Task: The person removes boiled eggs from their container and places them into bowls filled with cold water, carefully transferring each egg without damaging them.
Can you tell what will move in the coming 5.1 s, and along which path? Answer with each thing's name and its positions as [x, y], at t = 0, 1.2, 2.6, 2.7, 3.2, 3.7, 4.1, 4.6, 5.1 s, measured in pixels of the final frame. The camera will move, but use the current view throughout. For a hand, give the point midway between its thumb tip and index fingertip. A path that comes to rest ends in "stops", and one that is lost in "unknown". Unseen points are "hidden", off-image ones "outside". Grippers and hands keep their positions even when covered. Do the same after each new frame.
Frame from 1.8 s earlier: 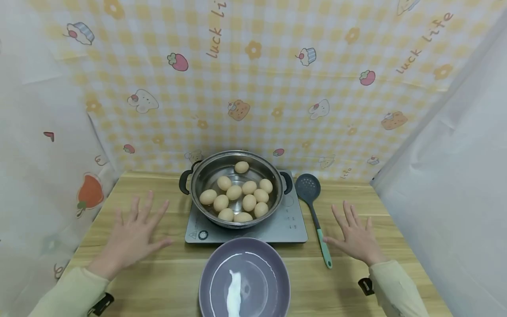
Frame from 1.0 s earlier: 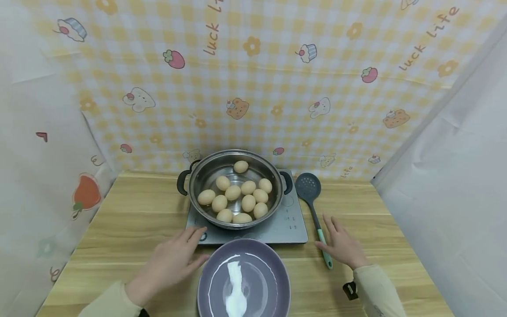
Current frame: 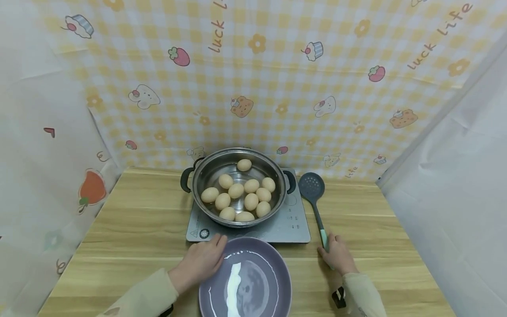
gray slotted spoon with mint handle: [317, 213] [320, 209] [306, 180] [302, 179] [281, 191] [273, 201] [269, 202] [265, 204] [264, 204]
beige egg: [251, 202] [251, 202] [251, 202] [251, 202] [251, 202] [249, 204] [243, 206] [237, 203] [233, 199]
beige egg: [263, 209] [263, 209] [263, 209] [263, 209] [263, 209] [263, 209] [255, 213] [243, 215] [235, 211]
left hand: [220, 252] [229, 245] stops
right hand: [324, 243] [331, 236] [343, 214] [339, 212] [322, 213] [313, 217] [308, 222] [303, 224] [300, 221]

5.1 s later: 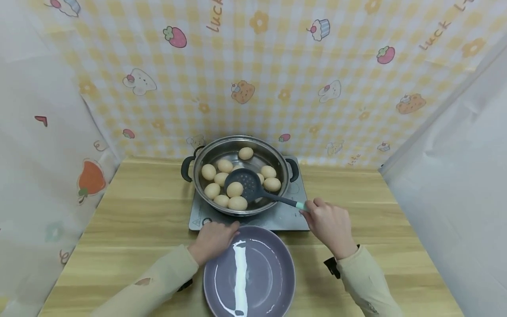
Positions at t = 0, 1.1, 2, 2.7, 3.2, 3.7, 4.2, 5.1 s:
gray slotted spoon with mint handle: [267, 195] [287, 197] [296, 231] [289, 255] [282, 267] [278, 272] [277, 262] [281, 175]
beige egg: [234, 189] [268, 184] [269, 219] [251, 257] [250, 278] [250, 287] [254, 290] [254, 290]
beige egg: [238, 203] [245, 188] stops
right hand: [304, 212] [325, 211] [345, 253] [334, 275] [327, 285] [324, 285] [324, 273] [318, 196]

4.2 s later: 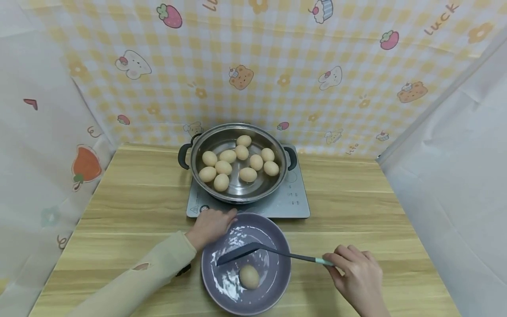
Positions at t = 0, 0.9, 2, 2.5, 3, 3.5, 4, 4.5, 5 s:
gray slotted spoon with mint handle: [274, 251] [280, 164] [271, 187] [265, 189] [264, 191] [269, 193] [284, 198] [290, 219] [288, 242]
beige egg: [248, 174] [248, 174] [246, 191] [239, 191] [235, 189] [239, 186] [251, 189] [255, 212] [253, 246]
right hand: [321, 261] [317, 186] [310, 195] [302, 200] [299, 203] [304, 204] [323, 215] [334, 236] [334, 258]

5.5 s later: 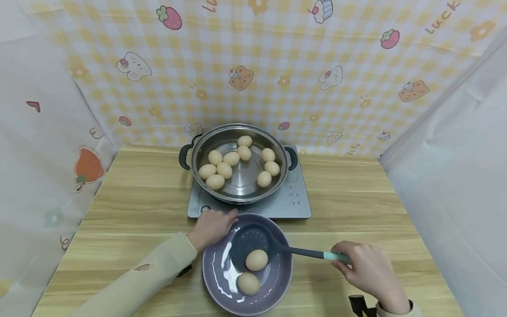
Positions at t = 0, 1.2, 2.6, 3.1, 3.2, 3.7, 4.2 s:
gray slotted spoon with mint handle: [287, 249] [289, 245] [288, 178] [273, 186] [269, 188] [263, 191] [267, 194]
beige egg: [257, 260] [270, 268] stops
beige egg: [264, 179] [264, 179] [263, 183] [246, 192] [241, 193] [227, 188] [231, 184]
right hand: [330, 263] [335, 249] [328, 185] [313, 197] [308, 199] [301, 206] [309, 210]

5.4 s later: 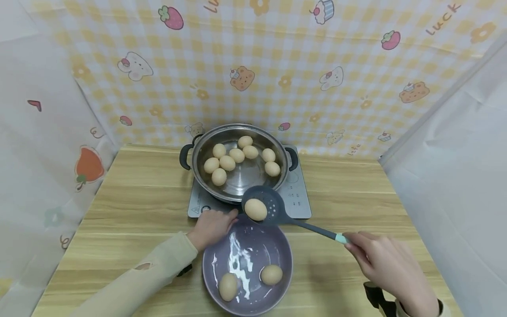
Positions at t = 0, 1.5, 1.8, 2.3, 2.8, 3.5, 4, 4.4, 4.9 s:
gray slotted spoon with mint handle: [295, 222] [287, 262] [290, 264] [295, 229] [295, 164] [287, 179] [271, 188] [262, 191] [255, 191]
beige egg: [256, 210] [256, 275] [265, 282] stops
beige egg: [272, 168] [272, 168] [272, 168] [272, 168] [272, 168] [263, 187] [239, 193] [224, 189] [232, 170]
right hand: [343, 248] [334, 274] [339, 272] [343, 246] [337, 179] [327, 187] [309, 199] [293, 201] [288, 200]

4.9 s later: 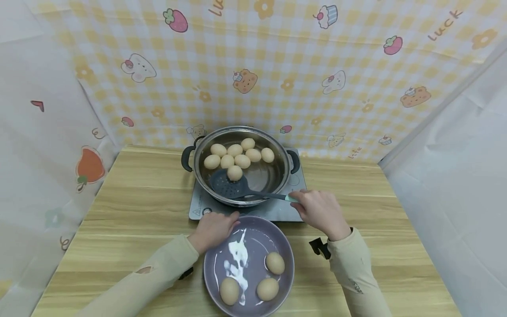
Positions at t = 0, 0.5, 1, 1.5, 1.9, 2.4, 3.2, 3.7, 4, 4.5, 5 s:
gray slotted spoon with mint handle: [257, 194] [268, 191] [287, 200] [292, 226] [289, 249] [283, 261] [283, 256] [286, 195] [277, 171] [268, 174] [269, 182]
beige egg: [234, 173] [237, 189] [264, 192] [263, 228] [259, 261] [255, 279] [251, 294] stops
beige egg: [253, 155] [253, 155] [253, 155] [253, 155] [253, 155] [253, 155] [253, 155] [253, 155] [253, 155] [239, 181] [239, 193]
right hand: [290, 203] [304, 203] [329, 217] [340, 243] [337, 263] [330, 269] [331, 264] [325, 218] [310, 191] [304, 186] [307, 194]

